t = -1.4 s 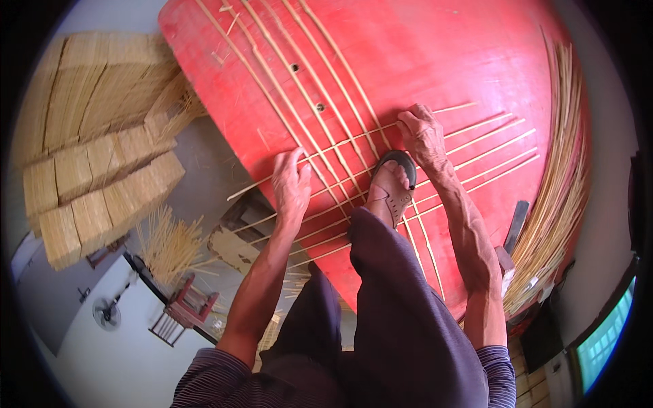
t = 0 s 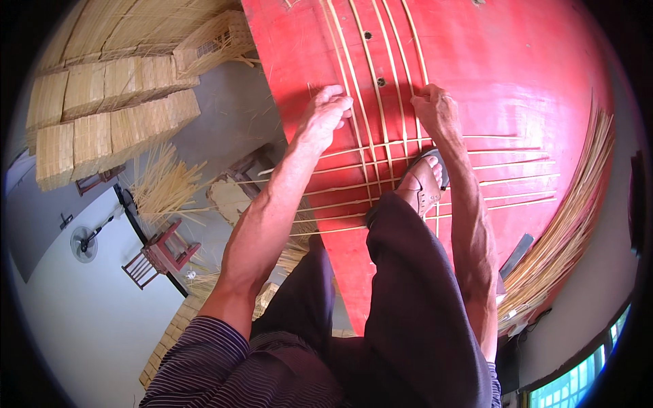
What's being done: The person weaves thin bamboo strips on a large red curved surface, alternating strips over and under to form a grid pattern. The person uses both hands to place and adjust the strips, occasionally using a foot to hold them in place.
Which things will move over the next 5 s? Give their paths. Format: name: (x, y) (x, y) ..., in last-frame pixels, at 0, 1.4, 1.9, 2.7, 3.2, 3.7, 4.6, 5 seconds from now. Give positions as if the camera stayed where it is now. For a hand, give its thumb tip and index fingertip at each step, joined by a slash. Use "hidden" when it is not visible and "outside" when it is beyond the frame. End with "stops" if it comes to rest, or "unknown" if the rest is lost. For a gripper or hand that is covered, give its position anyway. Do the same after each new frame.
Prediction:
thin bamboo strip: hidden hidden (552, 251) (431, 73) (417, 81) (423, 88) (407, 83) (419, 88)
long bamboo strip: (352, 117) (397, 107) (403, 109) (356, 102) (364, 105) stops
long bamboo strip: (365, 117) (413, 93) (421, 98) (367, 97) (379, 103) stops
long bamboo strip: (402, 114) (430, 88) (435, 94) (400, 84) (414, 83) stops
long bamboo strip: (428, 97) (466, 87) stops
left hand: (350, 98)/(342, 91) outside outside outside (280, 78)/(291, 75) (270, 90)/(280, 88) (238, 95)/(249, 96) (316, 93)/(314, 82)
right hand: (416, 96)/(422, 94) (540, 225)/(536, 225) (551, 238)/(548, 242) (445, 86)/(451, 88) (440, 85)/(449, 88) (476, 98)/(489, 97) (470, 95)/(485, 93) (436, 93)/(438, 92)

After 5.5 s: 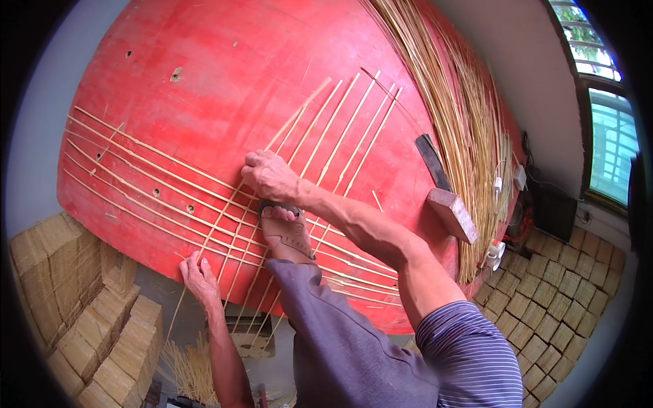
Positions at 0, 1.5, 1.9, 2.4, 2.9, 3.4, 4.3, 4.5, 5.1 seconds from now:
thin bamboo strip: (237, 190) (229, 184) (233, 187) (230, 191) (218, 210) (223, 218) stops
long bamboo strip: (208, 192) (208, 192) (208, 192) (208, 192) (208, 192) (208, 192) (208, 192) (208, 192) (203, 205)
long bamboo strip: (216, 181) (216, 181) (216, 181) (216, 181) (216, 181) (216, 181) (216, 181) (208, 192) (194, 182)
short dark bamboo sliver: (396, 100) (440, 224) (399, 189) stops
left hand: (203, 260)/(196, 251) (197, 262)/(193, 256) (202, 262)/(197, 255) (202, 260)/(199, 257) (205, 260)/(197, 254) (218, 254)/(210, 251) (220, 251)/(216, 251) (201, 239)/(190, 232) (168, 213)/(168, 210)
right hand: (254, 179)/(253, 175) (447, 242)/(448, 242) (336, 168)/(337, 166) (262, 121)/(268, 111) (253, 138)/(256, 125) (248, 169)/(249, 162) (247, 163)/(248, 157) (226, 194)/(230, 190) (211, 202)/(213, 200)

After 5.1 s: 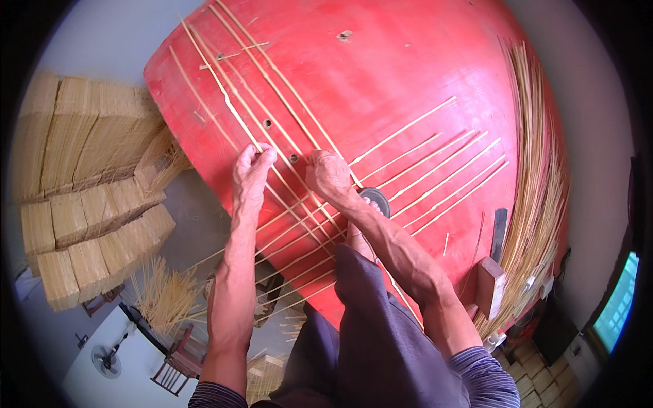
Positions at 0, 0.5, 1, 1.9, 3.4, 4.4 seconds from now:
thin bamboo strip: hidden hidden hidden (522, 204) (355, 88) (336, 112)
long bamboo strip: (337, 151) (337, 151) (337, 151) (337, 151) (337, 144) (326, 139)
left hand: (272, 151)/(272, 147) (273, 125)/(282, 132) (263, 112)/(280, 94) (272, 85)/(281, 96) (254, 79)/(282, 77) (212, 156)/(222, 152)
right hand: (312, 165)/(314, 165) (323, 144)/(332, 140) (371, 145)/(375, 127) (516, 201)/(517, 207) (332, 104)/(333, 94) (352, 105)/(362, 105)

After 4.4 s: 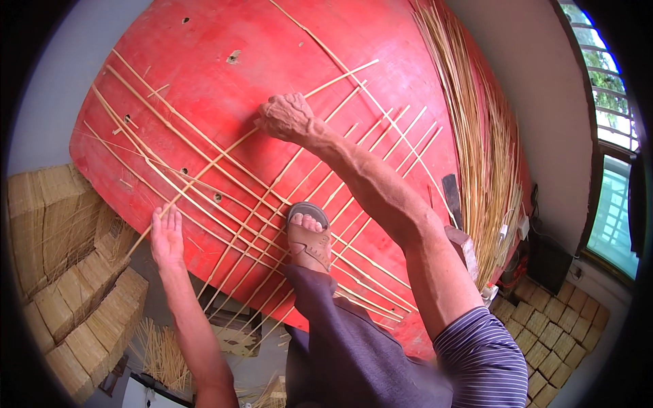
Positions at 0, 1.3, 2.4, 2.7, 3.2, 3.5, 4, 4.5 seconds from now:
thin bamboo strip: (241, 141) (234, 168) (246, 194) (241, 203) stops
long bamboo strip: (214, 218) (214, 218) (214, 218) (214, 218) (197, 209) (205, 208) (213, 217) (213, 217)
long bamboo strip: (220, 209) (220, 209) (220, 209) (220, 209) (208, 199) (220, 212) stops
long bamboo strip: (237, 182) (237, 182) (237, 182) (237, 182) (229, 195) (224, 186) (225, 204) (225, 204)
left hand: (151, 214)/(159, 207) (195, 227)/(188, 216) (220, 239)/(213, 230) (231, 224)/(217, 215) (185, 185)/(182, 177) (183, 186)/(183, 182) (231, 238)/(224, 241) (240, 234)/(229, 234)
right hand: (261, 123)/(271, 119) (251, 147)/(254, 143) (271, 156)/(273, 150) (227, 174)/(223, 153) (205, 173)/(201, 172) (210, 168)/(212, 160) (293, 190)/(305, 190) (349, 227)/(353, 231)

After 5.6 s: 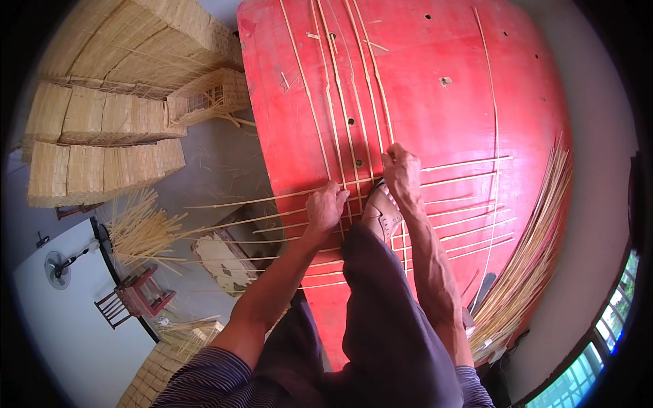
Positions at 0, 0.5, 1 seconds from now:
long bamboo strip: (329, 173) (329, 173) (318, 141)
long bamboo strip: (369, 163) (363, 145) (362, 134)
long bamboo strip: (394, 153) (391, 134) (391, 134)
left hand: (347, 191)/(336, 193) (342, 193)/(334, 193) (318, 146)/(304, 143)
right hand: (387, 154)/(390, 155) (349, 160)/(356, 161) (348, 154)/(352, 152)

